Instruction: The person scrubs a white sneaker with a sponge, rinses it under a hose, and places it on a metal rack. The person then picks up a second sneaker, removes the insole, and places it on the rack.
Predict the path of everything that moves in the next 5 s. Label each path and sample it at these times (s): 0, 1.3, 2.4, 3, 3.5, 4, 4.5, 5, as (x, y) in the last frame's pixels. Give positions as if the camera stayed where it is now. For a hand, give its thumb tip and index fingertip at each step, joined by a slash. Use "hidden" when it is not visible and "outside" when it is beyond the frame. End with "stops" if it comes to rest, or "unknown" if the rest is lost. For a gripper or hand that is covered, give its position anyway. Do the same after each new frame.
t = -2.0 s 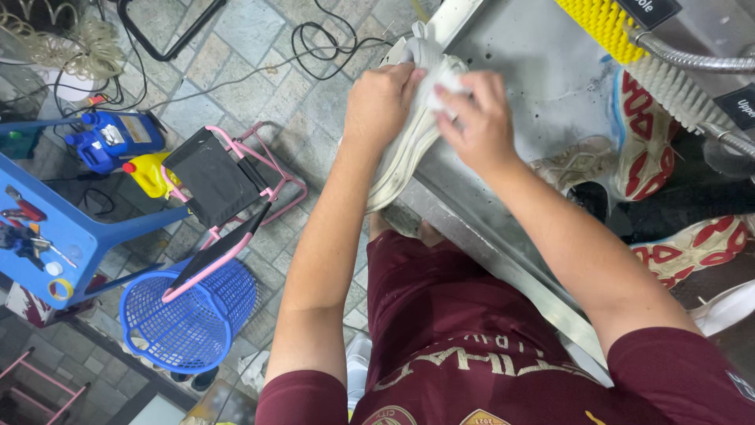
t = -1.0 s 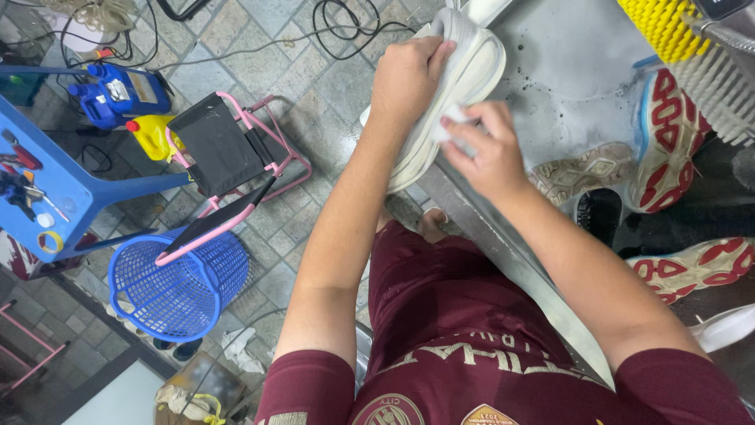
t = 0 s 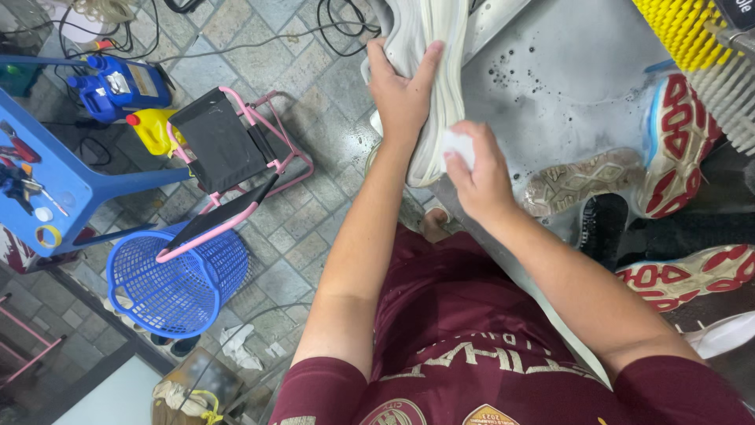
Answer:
white sneaker: (429, 78) (441, 81) (427, 84) (423, 82) (423, 84) (406, 107) (413, 105) (418, 108)
white sponge: (458, 148) (462, 76) (454, 181) (455, 81) (448, 172) (436, 123) (427, 129) (439, 98)
left hand: (437, 47)/(400, 42) (432, 55)/(413, 46) (403, 70)/(390, 57) (410, 65)/(401, 57) (411, 70)/(400, 49) (402, 83)/(396, 58) (416, 83)/(405, 54) (421, 83)/(414, 54)
right hand: (451, 148)/(456, 124) (456, 70)/(462, 63) (447, 187)/(459, 170) (442, 81)/(455, 64) (435, 170)/(449, 149) (427, 140)/(432, 95) (421, 163)/(415, 135) (423, 128)/(426, 105)

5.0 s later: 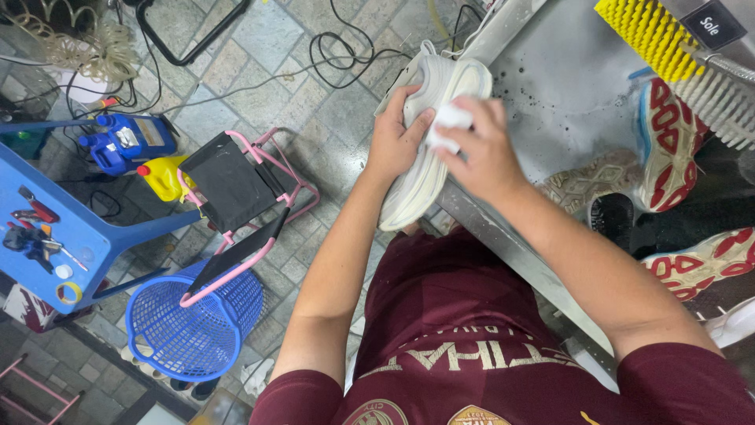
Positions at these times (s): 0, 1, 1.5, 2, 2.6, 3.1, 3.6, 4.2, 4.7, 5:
white sneaker: (429, 136) (426, 131) (445, 127) (479, 110) (492, 114) (475, 120) (461, 124) (456, 119) (478, 125) (482, 130)
white sponge: (449, 125) (487, 88) (464, 155) (460, 199) (518, 156) (560, 144) (522, 164) (512, 163) (497, 161) (491, 180)
left hand: (431, 113)/(421, 88) (410, 213)/(382, 180) (428, 205)/(404, 171) (466, 180)/(436, 150) (488, 187)/(454, 149) (469, 196)/(423, 146) (416, 199)/(397, 167) (421, 198)/(393, 174) (456, 207)/(439, 185) (459, 211)/(450, 188)
right hand: (436, 153)/(438, 133) (467, 109)/(474, 96) (447, 162)/(453, 145) (448, 211)/(455, 194) (490, 165)/(503, 156) (570, 148)/(574, 124) (522, 153)/(539, 151) (489, 157)/(489, 153) (482, 175)/(498, 148) (471, 197)/(481, 174)

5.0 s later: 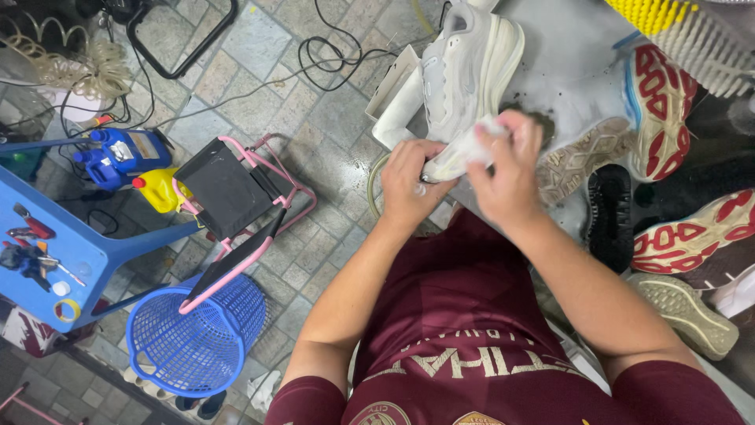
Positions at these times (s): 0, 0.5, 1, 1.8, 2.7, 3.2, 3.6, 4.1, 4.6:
white sneaker: (470, 89) (470, 90) (463, 98) (428, 96) (426, 86) (429, 83) (438, 90) (400, 110) (430, 84)
white sponge: (483, 141) (496, 122) (488, 120) (481, 72) (453, 97) (424, 127) (515, 51) (495, 78) (524, 95)
left hand: (453, 177)/(442, 152) (459, 172)/(449, 135) (438, 177)/(427, 149) (396, 171)/(382, 139) (394, 168)/(377, 138) (394, 167)/(380, 136) (401, 167)/(388, 134) (469, 99)/(447, 21) (496, 113)/(506, 18)
right hand: (464, 161)/(472, 134) (489, 132)/(500, 117) (476, 132)/(485, 114) (465, 95)/(468, 74) (442, 117)/(443, 96) (416, 145)/(418, 123) (503, 61)/(514, 53) (486, 95)/(495, 77) (508, 126)/(527, 102)

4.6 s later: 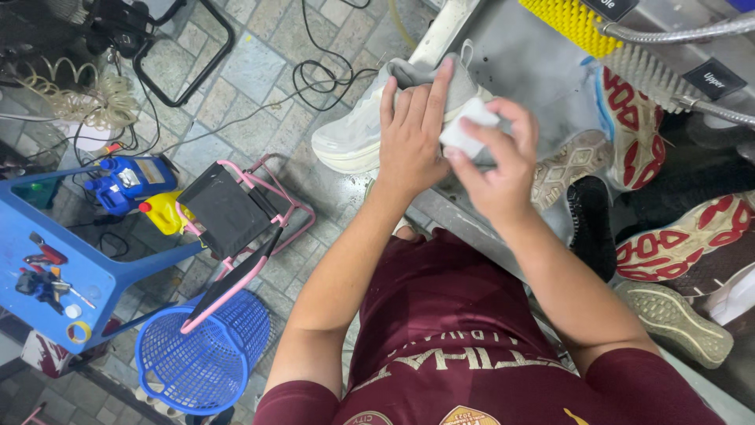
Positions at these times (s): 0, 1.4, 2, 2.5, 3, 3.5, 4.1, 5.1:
white sneaker: (383, 120) (396, 140) (433, 126) (448, 107) (418, 120) (369, 125) (392, 120) (416, 120)
white sponge: (470, 128) (485, 121) (509, 120) (477, 150) (460, 115) (508, 166) (441, 107) (433, 130)
left hand: (450, 142)/(441, 63) (465, 154)/(433, 75) (466, 162)/(446, 80) (460, 158)/(400, 83) (427, 191)/(351, 125) (371, 200)/(301, 161) (392, 200)/(347, 157) (408, 187)/(377, 157)
right hand: (460, 154)/(471, 135) (475, 142)/(485, 128) (494, 147)/(510, 128) (450, 173)/(463, 153) (454, 126)/(461, 107) (499, 169)/(517, 154) (437, 124)/(443, 103) (427, 154)/(425, 139)

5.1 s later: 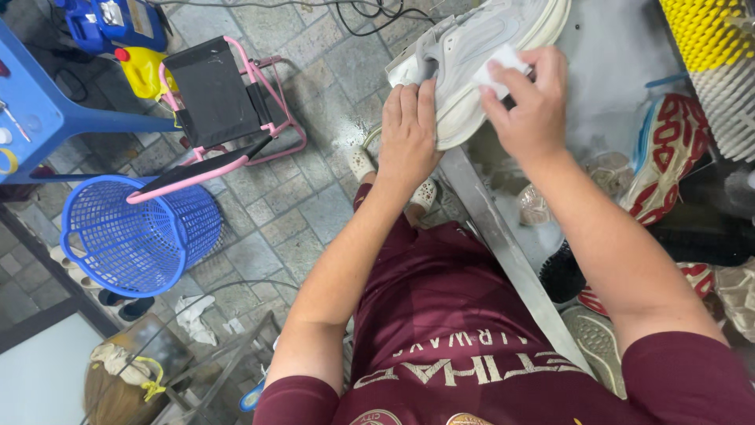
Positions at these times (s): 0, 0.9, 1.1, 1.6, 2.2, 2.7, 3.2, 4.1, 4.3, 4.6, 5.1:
white sneaker: (486, 53) (486, 54) (474, 41) (455, 39) (425, 35) (432, 37) (436, 36) (434, 39) (435, 44) (436, 43) (424, 44)
white sponge: (500, 71) (510, 91) (505, 71) (495, 57) (467, 45) (480, 67) (485, 122) (490, 95) (491, 110) (493, 47) (472, 96)
left hand: (440, 128)/(427, 77) (462, 176)/(446, 128) (469, 148)/(446, 110) (475, 65)/(459, 89) (448, 68)/(450, 71) (459, 76)/(456, 73) (463, 75)/(459, 68) (461, 76)/(455, 73) (460, 74)/(454, 76) (461, 73)/(459, 70) (438, 72)/(436, 69)
right hand: (480, 97)/(488, 77) (494, 113)/(513, 86) (502, 83)/(505, 65) (489, 52)/(493, 38) (459, 29)/(466, 28) (472, 61)/(479, 58) (479, 108)/(487, 106) (474, 105)/(492, 80) (478, 115)/(493, 92) (478, 51)/(491, 31) (471, 90)/(474, 77)

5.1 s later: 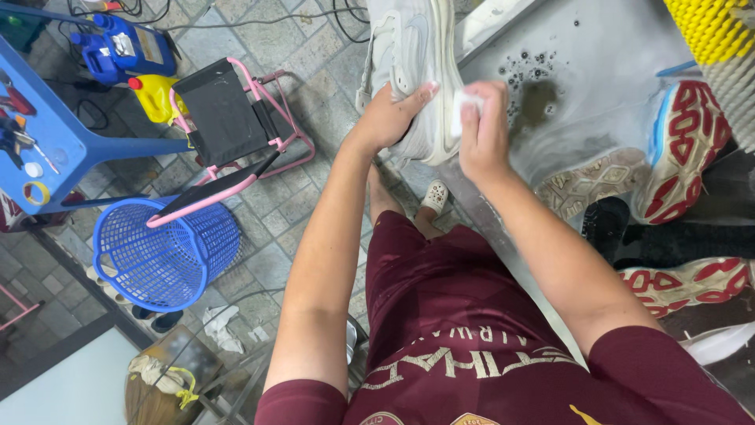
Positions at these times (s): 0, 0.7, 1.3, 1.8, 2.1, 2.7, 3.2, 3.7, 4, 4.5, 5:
white sneaker: (415, 61) (439, 65) (439, 60) (445, 60) (442, 57) (435, 72) (415, 70) (447, 84) (445, 86) (450, 89) (460, 84)
white sponge: (466, 111) (475, 121) (477, 94) (485, 128) (485, 52) (516, 164) (471, 144) (462, 162) (493, 71) (491, 88) (506, 77)
left hand: (431, 89)/(430, 83) (445, 104)/(448, 99) (456, 100)/(456, 95) (461, 105)/(457, 113) (460, 104)/(462, 94) (440, 113)/(439, 106) (421, 132)/(407, 96) (429, 133)/(426, 123) (431, 130)/(426, 125) (430, 120)/(425, 117) (435, 112)/(418, 123)
right hand: (465, 105)/(466, 92) (470, 122)/(476, 107) (475, 95)/(480, 86) (483, 133)/(489, 120) (482, 52)/(488, 45) (516, 154)/(527, 133) (469, 149)/(476, 122) (458, 186)/(453, 155) (485, 104)/(480, 78) (480, 114)/(478, 89) (485, 110)/(490, 86)

